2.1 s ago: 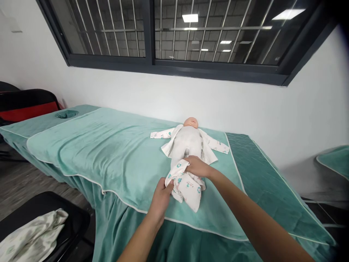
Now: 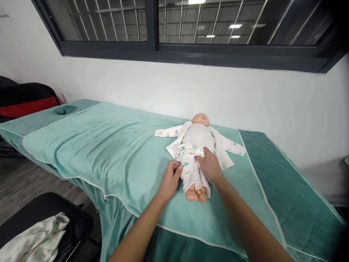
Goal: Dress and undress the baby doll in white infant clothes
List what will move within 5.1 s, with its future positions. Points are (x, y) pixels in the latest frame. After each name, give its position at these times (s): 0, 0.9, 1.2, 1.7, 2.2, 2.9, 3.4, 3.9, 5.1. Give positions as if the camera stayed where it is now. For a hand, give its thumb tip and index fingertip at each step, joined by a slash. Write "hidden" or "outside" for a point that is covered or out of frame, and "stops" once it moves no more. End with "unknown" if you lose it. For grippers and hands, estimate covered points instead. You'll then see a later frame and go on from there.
left hand: (181, 166)/(180, 168) (180, 163)/(180, 164) (179, 167)/(177, 166) (177, 175)/(176, 172) (174, 166)/(174, 165) (173, 140)/(171, 141) (173, 142)/(170, 146) (161, 140)/(161, 142) (167, 131)/(165, 131)
right hand: (199, 155)/(200, 156) (193, 158)/(193, 154) (191, 171)/(189, 162) (193, 169)/(190, 163) (196, 160)/(192, 158) (214, 153)/(212, 156) (214, 154)/(212, 157) (233, 159)/(226, 160) (214, 149)/(218, 143)

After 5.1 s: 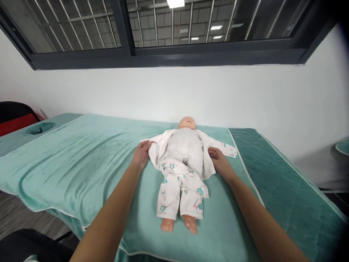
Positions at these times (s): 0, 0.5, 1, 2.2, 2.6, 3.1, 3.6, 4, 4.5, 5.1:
left hand: (152, 142)/(150, 142) (159, 146)/(160, 149) (151, 141)/(150, 143) (163, 166)/(167, 162) (162, 162)/(165, 161) (163, 163)/(166, 161) (165, 165)/(165, 166) (166, 171)/(164, 169) (164, 170)/(162, 168) (164, 166)/(162, 165)
right hand: (204, 156)/(207, 149) (222, 153)/(227, 148) (226, 153)/(232, 150) (202, 173)/(201, 173) (201, 175)/(204, 179) (200, 187)/(202, 185) (203, 174)/(205, 176) (202, 172)/(204, 176) (199, 180)/(203, 181) (198, 182)/(202, 186)

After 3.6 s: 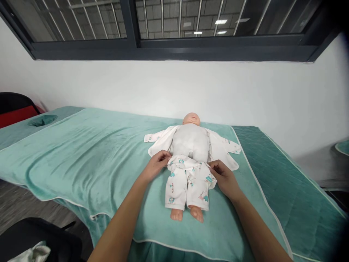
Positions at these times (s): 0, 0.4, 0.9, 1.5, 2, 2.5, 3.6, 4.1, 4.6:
white printed baby pants: (188, 181) (188, 182) (188, 182) (187, 181) (188, 178) (190, 174) stops
left hand: (172, 158)/(171, 159) (172, 164)/(170, 163) (171, 163)/(168, 161) (170, 160)/(168, 158) (168, 156)/(168, 154) (170, 154)/(171, 151) (178, 145)/(175, 147) (176, 139)/(173, 142) (176, 142)/(175, 144)
right hand: (208, 167)/(210, 170) (208, 166)/(209, 170) (205, 173)/(208, 175) (204, 175)/(208, 179) (211, 158)/(210, 162) (206, 147)/(206, 152) (204, 151)/(204, 151) (210, 144)/(213, 154) (208, 152)/(208, 154)

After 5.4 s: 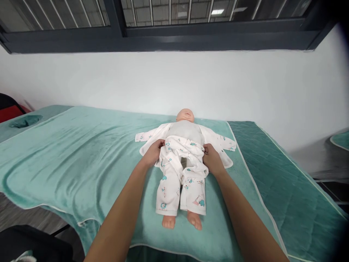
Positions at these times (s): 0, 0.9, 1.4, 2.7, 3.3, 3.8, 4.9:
left hand: (168, 150)/(169, 145) (175, 144)/(178, 141) (176, 147)/(178, 142) (172, 143)/(171, 141) (170, 139)/(172, 140) (173, 145)/(173, 141) (179, 140)/(175, 141)
right hand: (202, 152)/(201, 149) (200, 148)/(200, 143) (201, 149)/(200, 145) (199, 152)/(201, 153) (199, 152)/(202, 152) (199, 152)/(202, 153) (196, 134)/(199, 138)

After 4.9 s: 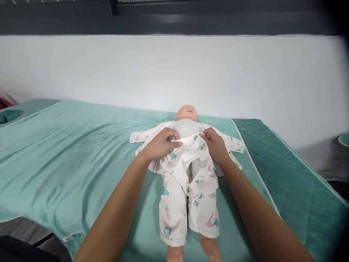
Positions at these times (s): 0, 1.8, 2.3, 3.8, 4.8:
white printed baby pants: (189, 183) (188, 173) (188, 173) (188, 172) (192, 171)
right hand: (201, 134)/(204, 138) (204, 134)/(200, 130) (204, 141)/(207, 147) (200, 145)/(196, 140) (204, 140)/(204, 143)

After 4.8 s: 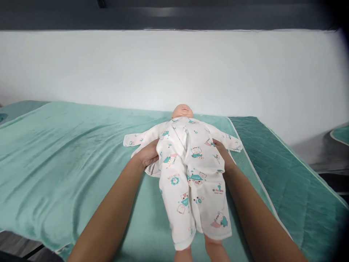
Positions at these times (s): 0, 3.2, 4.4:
right hand: (202, 142)/(201, 145) (202, 141)/(201, 144) (201, 125)/(199, 126)

